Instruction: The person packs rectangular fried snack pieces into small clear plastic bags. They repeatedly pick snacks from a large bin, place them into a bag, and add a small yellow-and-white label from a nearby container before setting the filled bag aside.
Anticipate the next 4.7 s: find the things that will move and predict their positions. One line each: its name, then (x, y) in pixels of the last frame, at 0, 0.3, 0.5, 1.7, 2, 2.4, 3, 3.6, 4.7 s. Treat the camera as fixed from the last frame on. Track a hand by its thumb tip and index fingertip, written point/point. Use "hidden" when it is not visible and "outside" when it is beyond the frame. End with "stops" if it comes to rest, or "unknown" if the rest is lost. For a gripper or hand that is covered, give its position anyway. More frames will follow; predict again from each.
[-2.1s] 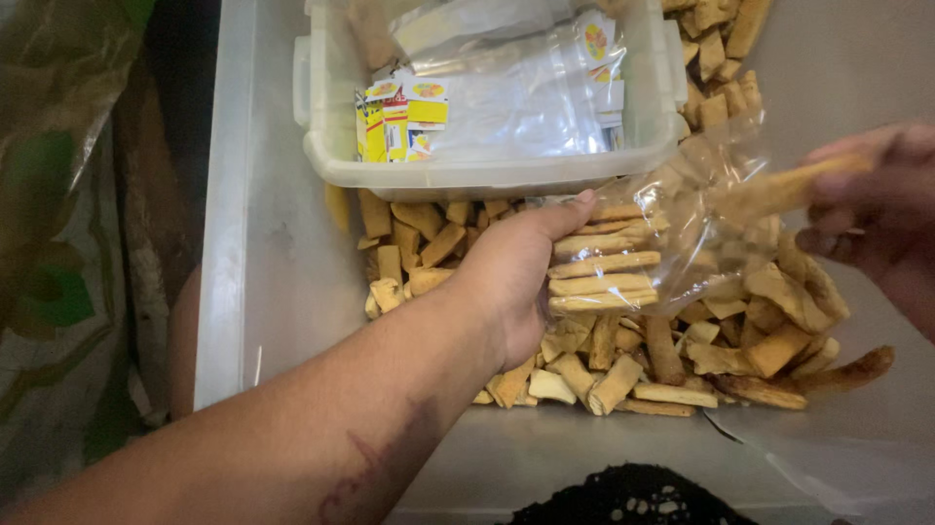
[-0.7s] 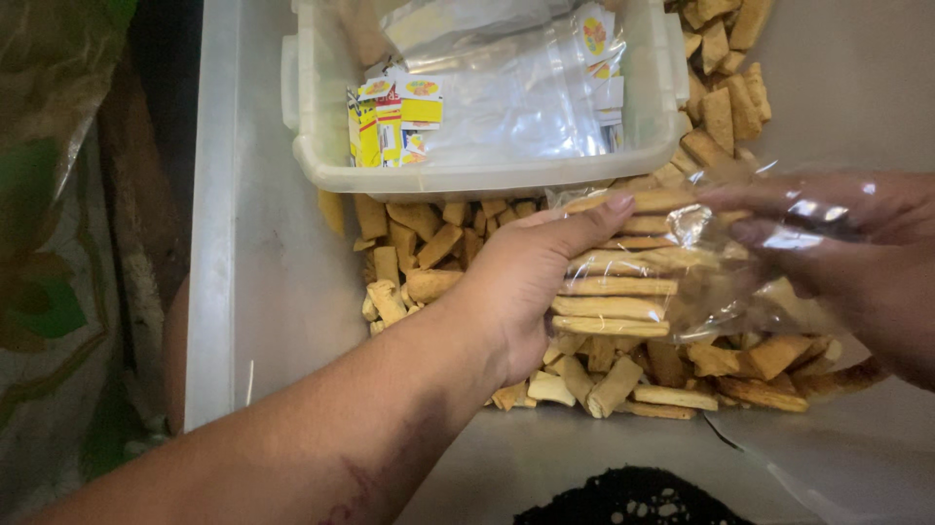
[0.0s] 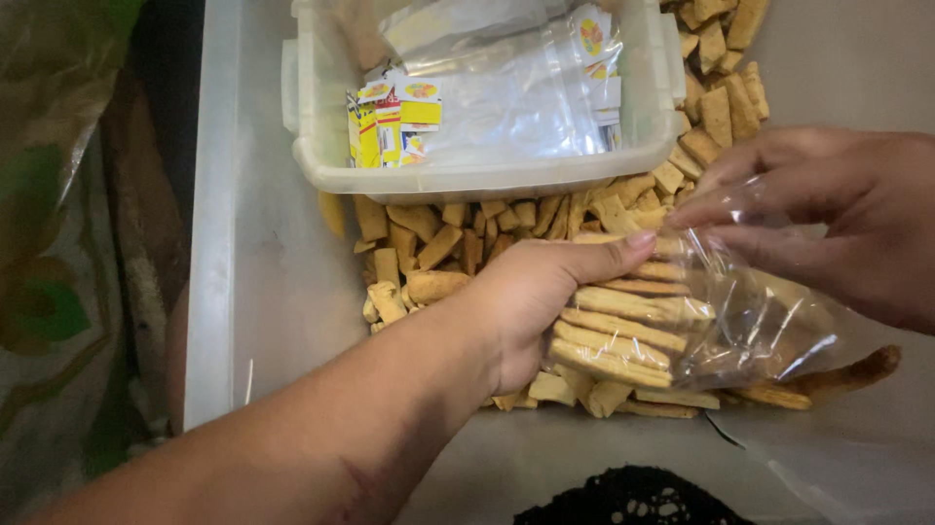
clear plastic bag of snack sticks: (676, 309) (674, 292) (671, 293) (655, 284) (663, 279) (677, 278) (680, 272) (673, 281) (646, 316)
long golden snack stick: (631, 244) (630, 232) (620, 226) (608, 228) (610, 215) (635, 211) (635, 208) (629, 220) (599, 245)
left hand: (644, 234)/(671, 260) (630, 223)/(658, 243) (631, 226)/(655, 237) (618, 227)/(635, 243) (619, 214)/(645, 237) (638, 213)/(657, 222) (642, 214)/(667, 233) (633, 228)/(657, 246) (617, 248)/(640, 269)
right hand: (716, 239)/(688, 222) (712, 262)/(654, 219) (702, 242)/(696, 225) (700, 261)/(675, 246) (714, 219)/(694, 216) (691, 243)/(719, 235) (705, 224)/(725, 225) (705, 254)/(727, 264) (726, 328)/(662, 294)

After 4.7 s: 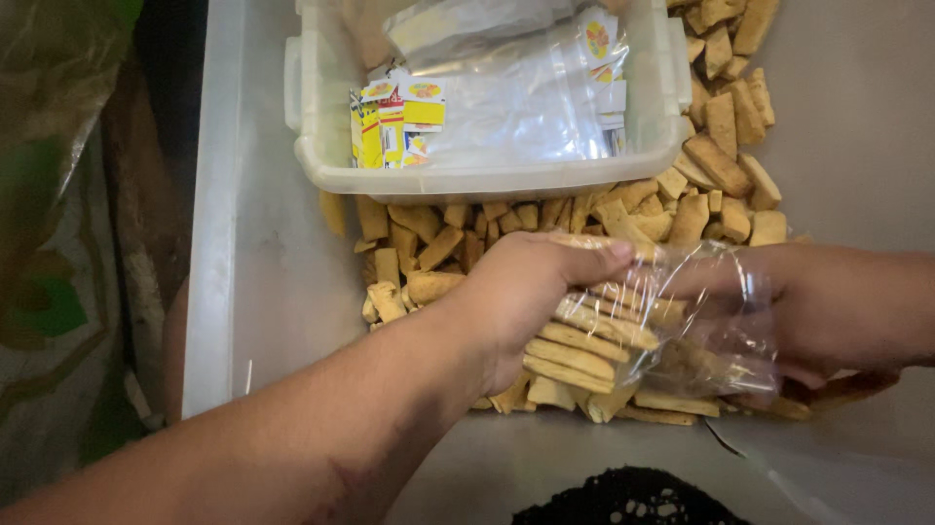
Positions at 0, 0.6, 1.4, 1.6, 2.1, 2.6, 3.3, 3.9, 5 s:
clear plastic bag of snack sticks: (647, 318) (629, 316) (631, 323) (627, 345) (625, 341) (625, 342) (624, 344) (621, 343) (637, 329)
long golden snack stick: (602, 245) (604, 245) (592, 252) (596, 272) (594, 269) (595, 269) (595, 272) (594, 271) (608, 257)
left hand: (621, 249)/(643, 270) (622, 254)/(640, 265) (611, 249)/(622, 271) (615, 273)/(623, 303) (616, 271)/(619, 290) (615, 270)/(621, 290) (616, 277)/(623, 302) (612, 276)/(617, 287) (627, 262)/(642, 275)
right hand: (727, 332)/(664, 296) (674, 393)/(628, 325) (658, 393)/(616, 321) (668, 409)/(616, 347) (659, 408)/(591, 315) (658, 408)/(593, 309) (660, 419)/(611, 343) (644, 414)/(589, 318) (664, 331)/(652, 329)

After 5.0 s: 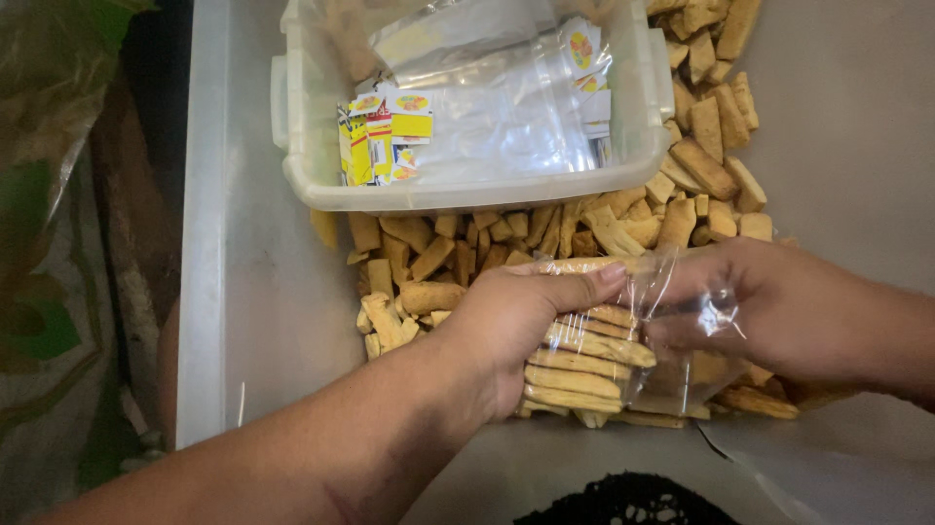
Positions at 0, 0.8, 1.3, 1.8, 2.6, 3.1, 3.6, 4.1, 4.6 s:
clear plastic bag of snack sticks: (625, 335) (627, 326) (624, 316) (622, 328) (619, 323) (629, 335) (625, 325) (610, 316) (601, 298)
long golden snack stick: (593, 265) (586, 258) (595, 245) (596, 257) (590, 260) (595, 270) (588, 264) (571, 258) (546, 246)
left hand: (612, 271)/(628, 282) (610, 264)/(623, 276) (599, 253)/(612, 273) (613, 261)/(633, 287) (614, 268)/(624, 281) (614, 278)/(627, 290) (609, 269)/(618, 284) (593, 259)/(606, 270) (567, 244)/(578, 259)
right hand: (654, 336)/(641, 334) (657, 318)/(612, 291) (668, 348)/(645, 337) (668, 378)/(610, 296) (736, 285)/(722, 279) (736, 351)/(690, 331) (730, 413)/(725, 387) (733, 310)/(677, 289) (711, 214)/(700, 195)

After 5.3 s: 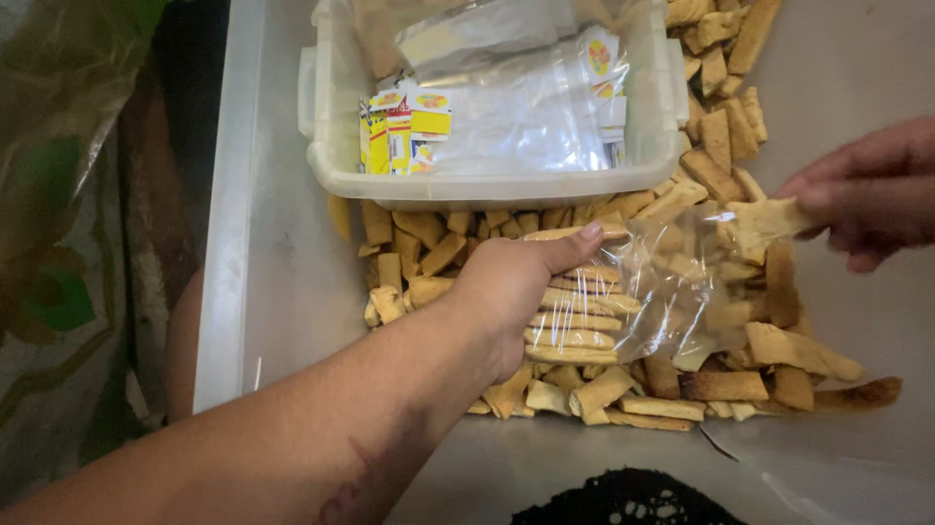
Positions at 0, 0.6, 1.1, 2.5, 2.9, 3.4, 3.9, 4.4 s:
clear plastic bag of snack sticks: (621, 289) (643, 285) (649, 280) (637, 315) (640, 298) (618, 269) stops
long golden snack stick: (574, 235) (585, 227) (583, 223) (606, 251) (590, 238) (559, 220) stops
pale flat snack stick: (768, 220) (709, 241) (690, 216) (696, 266) (692, 239) (779, 222) (750, 178) (730, 233)
left hand: (595, 229)/(603, 256) (606, 222)/(616, 246) (605, 214)/(619, 237) (625, 250)/(641, 269) (611, 234)/(632, 252) (581, 212)/(595, 229) (581, 206)/(593, 221) (578, 208)/(595, 218)
right hand: (775, 198)/(764, 203) (733, 258)/(727, 255) (712, 238)/(709, 222) (696, 283)/(715, 292) (704, 247)/(698, 233) (830, 211)/(815, 194) (794, 177)/(791, 162) (763, 218)/(735, 215)

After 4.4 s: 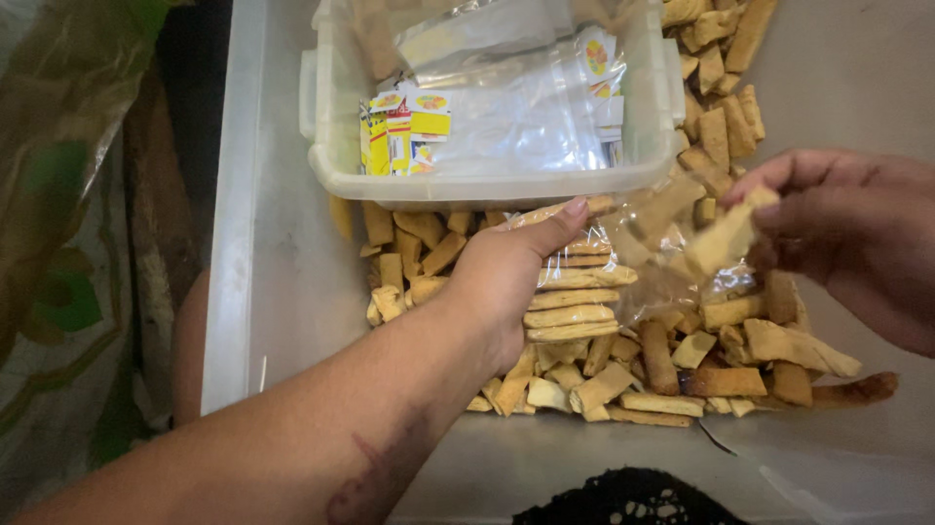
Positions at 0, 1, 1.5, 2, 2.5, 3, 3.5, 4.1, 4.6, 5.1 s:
clear plastic bag of snack sticks: (624, 267) (656, 280) (679, 290) (647, 270) (673, 314) (664, 354) (664, 376) (646, 356) (641, 361) (652, 367)
long golden snack stick: (562, 213) (595, 220) (626, 225) (590, 213) (626, 236) (639, 275) (654, 294) (619, 281) stops
pale flat snack stick: (730, 232) (681, 230) (672, 252) (625, 235) (658, 271) (669, 322) (679, 346) hidden hidden hidden
left hand: (579, 207)/(595, 217) (617, 210)/(640, 232) (661, 233)/(679, 258) (605, 212)/(621, 227) (644, 225)/(668, 255) (682, 295)/(685, 310) (706, 334)/(710, 358) (665, 302)/(669, 314) (668, 317)/(673, 314) (676, 321)/(681, 321)
right hand: (763, 217)/(735, 214) (726, 235)/(721, 238) (717, 251)/(708, 247) (673, 241)/(651, 226) (722, 300)/(652, 175) (700, 369)/(604, 247) (704, 371)/(609, 268) (676, 346)/(597, 265) (678, 345)/(609, 271) (677, 340)/(599, 268)

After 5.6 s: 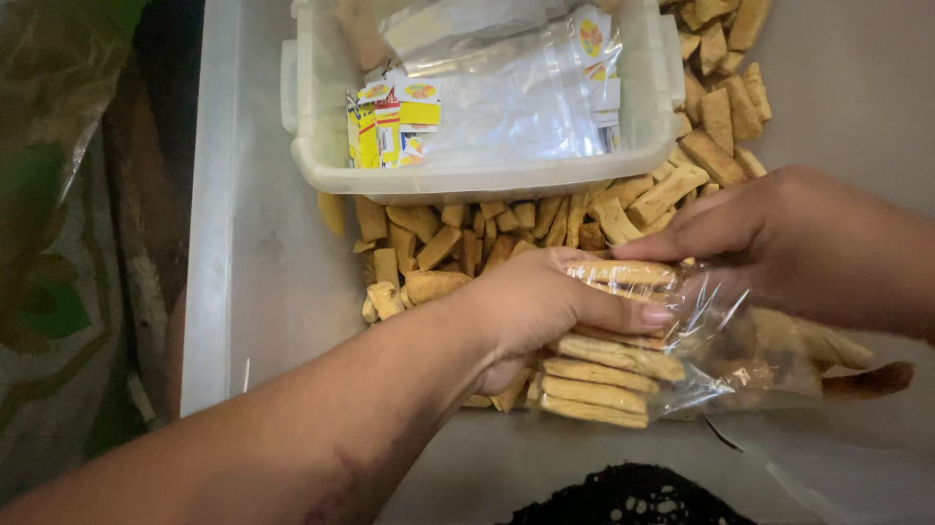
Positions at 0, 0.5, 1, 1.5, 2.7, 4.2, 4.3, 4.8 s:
clear plastic bag of snack sticks: (660, 346) (673, 326) (637, 306) (633, 307) (648, 317) (661, 303) (661, 304) (637, 286)
small yellow-and-white label: (419, 104) (419, 104) (419, 104) (419, 104) (407, 110) (422, 86) (439, 80) (462, 82)
left hand: (664, 312)/(674, 298) (635, 384)/(624, 332) (621, 337)/(596, 316) (599, 349)/(570, 272) (618, 345)/(646, 273) (649, 312)/(640, 259) (646, 313)/(638, 260) (612, 308)/(609, 233)
right hand: (673, 303)/(605, 250) (698, 235)/(664, 226) (704, 246)/(701, 244) (675, 214)/(674, 209) (432, 124)/(389, 113) (425, 101)/(409, 55) (434, 96)/(431, 69) (458, 72)/(466, 57)

